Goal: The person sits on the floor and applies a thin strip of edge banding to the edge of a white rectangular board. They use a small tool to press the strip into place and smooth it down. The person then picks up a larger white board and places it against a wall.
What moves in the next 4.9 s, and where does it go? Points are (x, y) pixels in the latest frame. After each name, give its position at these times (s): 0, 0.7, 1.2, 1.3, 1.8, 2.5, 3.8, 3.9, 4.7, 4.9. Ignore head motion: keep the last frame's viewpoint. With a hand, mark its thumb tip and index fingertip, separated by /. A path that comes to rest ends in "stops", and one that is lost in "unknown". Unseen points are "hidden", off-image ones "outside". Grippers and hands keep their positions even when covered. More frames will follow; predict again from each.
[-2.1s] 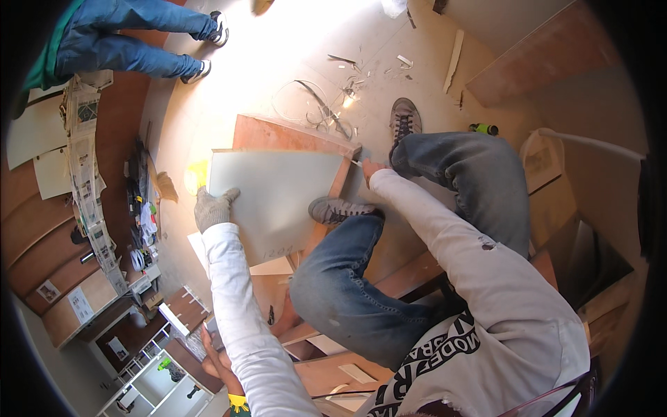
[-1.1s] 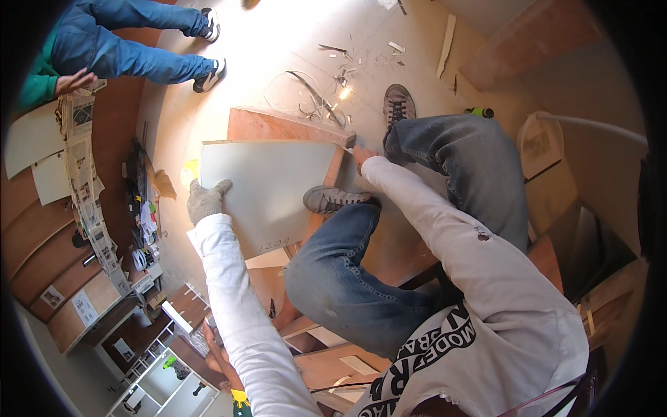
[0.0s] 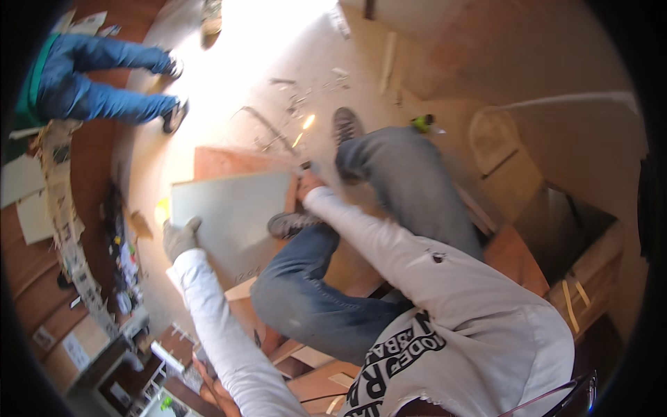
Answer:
white rectangular board: (231, 221) (248, 230) (234, 271) (244, 270) (254, 280) (249, 282) (211, 283) (210, 282) (254, 277) (258, 265)
utility knife: (302, 174) (240, 198) (263, 386) (294, 378) (323, 355) stops
left hand: (195, 218)/(173, 218) (218, 227)/(199, 231) (236, 291)/(216, 287) (245, 266)/(226, 265) (248, 239)/(229, 232) (231, 253)/(218, 250) (214, 314)/(207, 307) (212, 316)/(204, 309) (229, 303)/(227, 300) (244, 290)/(239, 288)
right hand: (301, 182)/(305, 174) (280, 215)/(270, 168) (268, 366)/(254, 370) (286, 360)/(280, 364) (325, 347)/(318, 341) (242, 212)/(210, 225) (215, 192)/(194, 181) (219, 191)/(197, 180) (264, 197)/(256, 185) (272, 182)/(263, 169)

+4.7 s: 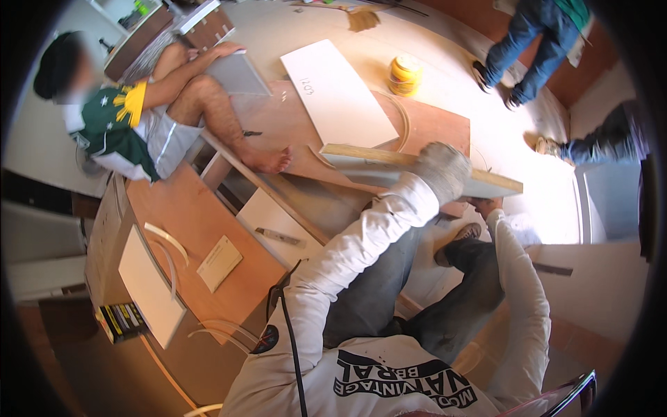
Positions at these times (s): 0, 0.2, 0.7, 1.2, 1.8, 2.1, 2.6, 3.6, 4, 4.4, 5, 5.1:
white rectangular board: (412, 177) (412, 180) (415, 185) (415, 184) (410, 187) (425, 187) (415, 174) (402, 179) stops
white edge banding strip: (231, 324) (231, 324) (231, 324) (231, 324) (231, 324) (231, 324) (231, 324) (218, 211) (456, 283) (398, 195) (429, 238) (446, 216)
left hand: (456, 176)/(451, 170) (456, 190)/(451, 181) (456, 196)/(452, 187) (456, 196)/(452, 190) (449, 196)/(445, 191) (347, 185)/(334, 178) (187, 353)/(185, 355) (246, 278)/(251, 268) (402, 305)/(414, 278) (341, 244)/(346, 226) (386, 251)/(398, 224) (401, 232)/(412, 206)
right hand: (465, 195)/(470, 188) (467, 199)/(472, 191) (466, 202)/(467, 199) (461, 209)/(461, 205) (461, 206)/(463, 202) (463, 203)/(458, 201) (474, 203)/(474, 188) (491, 208)/(487, 175) (512, 266)/(505, 246) (506, 253)/(499, 247) (484, 230)/(481, 229) (492, 215)/(489, 215)

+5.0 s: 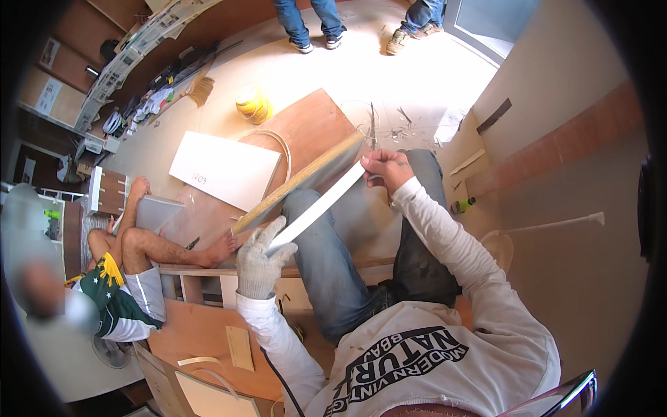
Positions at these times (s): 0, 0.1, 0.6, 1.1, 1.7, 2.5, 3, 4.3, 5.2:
white rectangular board: (302, 182) (302, 182) (302, 182) (302, 182) (302, 182) (302, 182) (308, 179) (304, 184) (288, 187)
white edge banding strip: (318, 208) (320, 182) (321, 158) (316, 160) (320, 160) (315, 163) (291, 177) (296, 180) (303, 172)
left hand: (291, 246)/(280, 223) (290, 224)/(280, 203) (290, 190)/(282, 176) (288, 190)/(280, 177) (288, 190)/(281, 177) (289, 190)/(282, 177) (291, 189)/(282, 176) (238, 235)/(233, 221) (229, 238)/(223, 228)
right hand: (364, 160)/(364, 161) (362, 143)/(363, 145) (367, 128)/(363, 123) (363, 131)/(358, 127) (366, 131)/(359, 126) (366, 136)/(360, 127) (354, 146)/(344, 135) (362, 143)/(351, 123) (363, 146)/(356, 137)

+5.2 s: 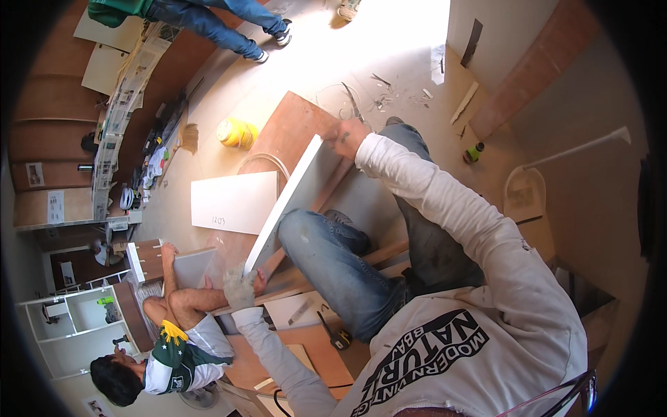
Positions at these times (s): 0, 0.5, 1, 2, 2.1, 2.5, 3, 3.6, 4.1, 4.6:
white rectangular board: (295, 200) (297, 203) (289, 223) (290, 215) (290, 214) (293, 211) (291, 214) (289, 214) (292, 212) (293, 206)
white edge banding strip: (283, 198) (281, 205) (273, 233) (271, 219) (272, 222) (270, 225) (264, 234) (261, 240) (262, 240) (234, 236)
left hand: (252, 275)/(244, 269) (251, 280)/(242, 272) (249, 288)/(239, 278) (252, 273)/(244, 265) (255, 272)/(248, 264) (255, 270)/(248, 261) (257, 264)/(249, 255) (251, 271)/(239, 256) (260, 268)/(243, 255) (214, 263)/(200, 255)
right hand: (331, 145)/(322, 139) (342, 202)/(344, 201) (364, 219)/(366, 215) (309, 167)/(298, 159) (312, 167)/(303, 160) (301, 185)/(287, 179) (275, 229)/(261, 224) (273, 225)/(263, 227) (272, 228)/(264, 228) (263, 219)/(253, 216)

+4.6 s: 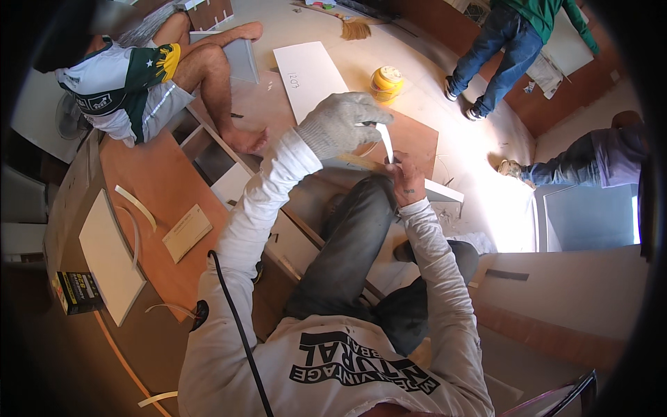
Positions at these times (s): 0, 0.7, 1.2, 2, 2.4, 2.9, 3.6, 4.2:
white edge banding strip: (388, 144) (368, 162) (355, 154) (357, 159) (357, 159) (360, 158) (364, 158) (379, 164)
left hand: (375, 132)/(388, 117) (329, 152)/(337, 131) (315, 155)/(320, 134) (316, 155)/(321, 145) (317, 155)/(324, 146) (328, 157)/(334, 147) stops
right hand: (390, 163)/(392, 154) (392, 181)/(394, 170) (380, 168)/(379, 158) (377, 171)/(381, 166) (378, 172)/(379, 164) (377, 169)/(377, 161) (379, 167)/(379, 157) (438, 188)/(434, 177)

